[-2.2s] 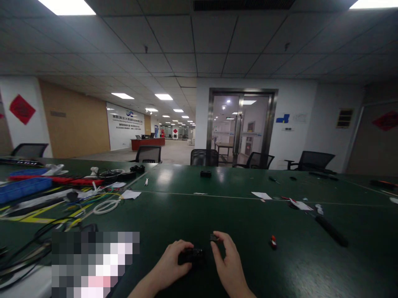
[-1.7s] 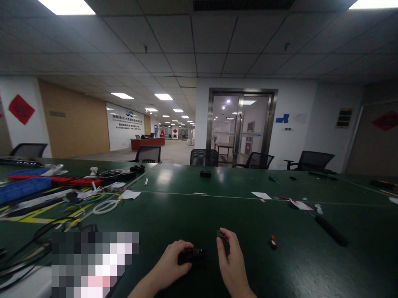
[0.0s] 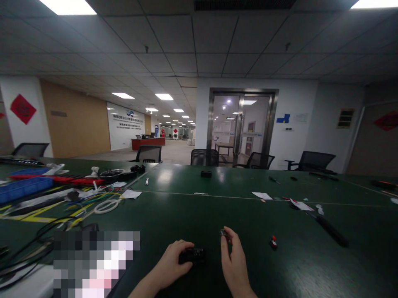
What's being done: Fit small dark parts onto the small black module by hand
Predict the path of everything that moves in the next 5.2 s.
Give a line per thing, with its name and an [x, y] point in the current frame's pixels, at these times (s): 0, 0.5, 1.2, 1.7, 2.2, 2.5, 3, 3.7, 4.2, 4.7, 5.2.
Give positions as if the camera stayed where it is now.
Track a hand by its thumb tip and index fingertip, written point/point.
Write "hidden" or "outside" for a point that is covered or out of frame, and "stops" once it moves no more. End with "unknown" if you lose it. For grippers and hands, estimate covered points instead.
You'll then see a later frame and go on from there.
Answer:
small dark part: [224, 233] [223, 234] [222, 234] [220, 235] [213, 239] [208, 244] [200, 261] stops
right hand: [223, 237]/[223, 229] [222, 239]/[222, 229] [221, 238]/[220, 231] [219, 239]/[219, 232] [213, 244]/[211, 235] [209, 249]/[206, 242] [202, 267]/[198, 259] [201, 267]/[196, 258] [202, 263]/[197, 259] [203, 263]/[195, 257] [204, 269]/[196, 259]

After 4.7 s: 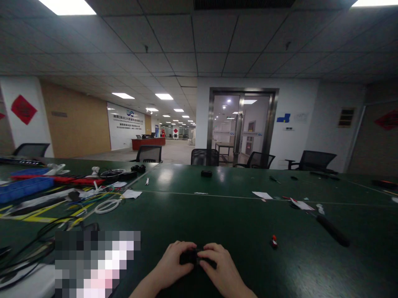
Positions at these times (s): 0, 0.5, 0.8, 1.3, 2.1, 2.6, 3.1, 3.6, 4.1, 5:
small dark part: [200, 258] [199, 261] [199, 259] [200, 254] [200, 254] [199, 256] [200, 257] [200, 258] [200, 256] [205, 247]
left hand: [189, 268]/[196, 248] [189, 267]/[196, 245] [189, 268]/[194, 248] [190, 260]/[193, 244] [190, 267]/[192, 242] stops
right hand: [203, 262]/[196, 256] [204, 268]/[196, 258] [205, 268]/[196, 254] [205, 265]/[200, 248] [204, 261]/[201, 249] [203, 263]/[199, 254] [203, 264]/[199, 256] [202, 267]/[199, 258] [203, 263]/[200, 257] [208, 252]/[205, 244]

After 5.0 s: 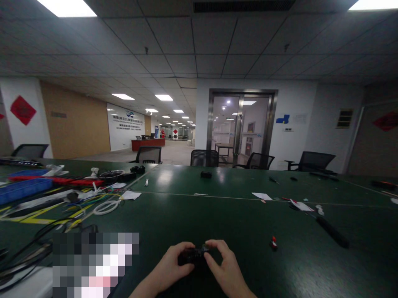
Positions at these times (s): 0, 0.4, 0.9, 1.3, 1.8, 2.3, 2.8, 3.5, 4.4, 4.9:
small dark part: [205, 248] [209, 245] [215, 240] [219, 238] [224, 236] [224, 236] [209, 243] [198, 261] stops
right hand: [207, 254]/[204, 245] [210, 251]/[208, 241] [215, 245]/[213, 236] [219, 241]/[217, 234] [225, 239]/[222, 232] [224, 239]/[223, 232] [211, 248]/[209, 240] [203, 271]/[197, 261] [206, 274]/[197, 261] [206, 273]/[197, 261]

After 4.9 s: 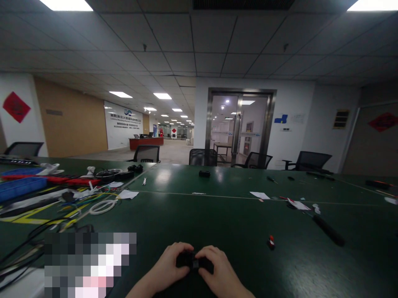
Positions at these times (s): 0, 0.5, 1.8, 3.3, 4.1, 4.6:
small dark part: [196, 263] [196, 264] [196, 264] [196, 262] [207, 244] [214, 240]
right hand: [204, 272]/[195, 260] [204, 272]/[196, 262] [202, 274]/[195, 263] [201, 271]/[194, 262] [209, 251]/[206, 242] [214, 246]/[212, 237]

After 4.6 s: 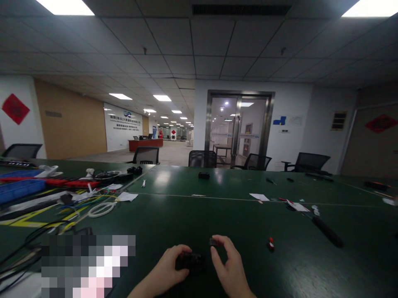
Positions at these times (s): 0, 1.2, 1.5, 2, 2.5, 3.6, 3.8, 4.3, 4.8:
small dark part: [213, 242] [220, 238] [220, 237] [213, 241] [196, 262] [196, 268] [195, 266] stops
right hand: [213, 248]/[211, 239] [220, 241]/[218, 232] [220, 241]/[217, 232] [213, 247]/[212, 237] [199, 268]/[193, 261] [198, 280]/[193, 269] [201, 277]/[194, 258] [204, 274]/[196, 256] [202, 272]/[196, 256]

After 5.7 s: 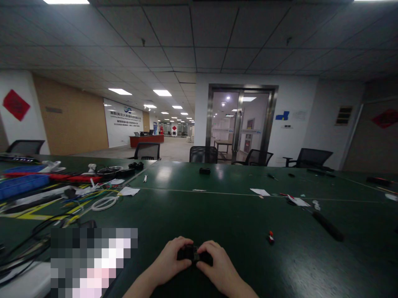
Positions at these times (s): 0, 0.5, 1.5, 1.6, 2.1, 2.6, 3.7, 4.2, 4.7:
small dark part: [197, 257] [197, 257] [207, 238] [209, 237] [218, 232] [221, 231] [220, 231] [218, 232] [206, 242]
right hand: [200, 266]/[197, 256] [200, 265]/[197, 257] [210, 245]/[206, 237] [211, 243]/[208, 234] [218, 237]/[215, 228] [221, 234]/[218, 227] [220, 234]/[218, 228] [219, 236]/[216, 227] [208, 248]/[203, 239]

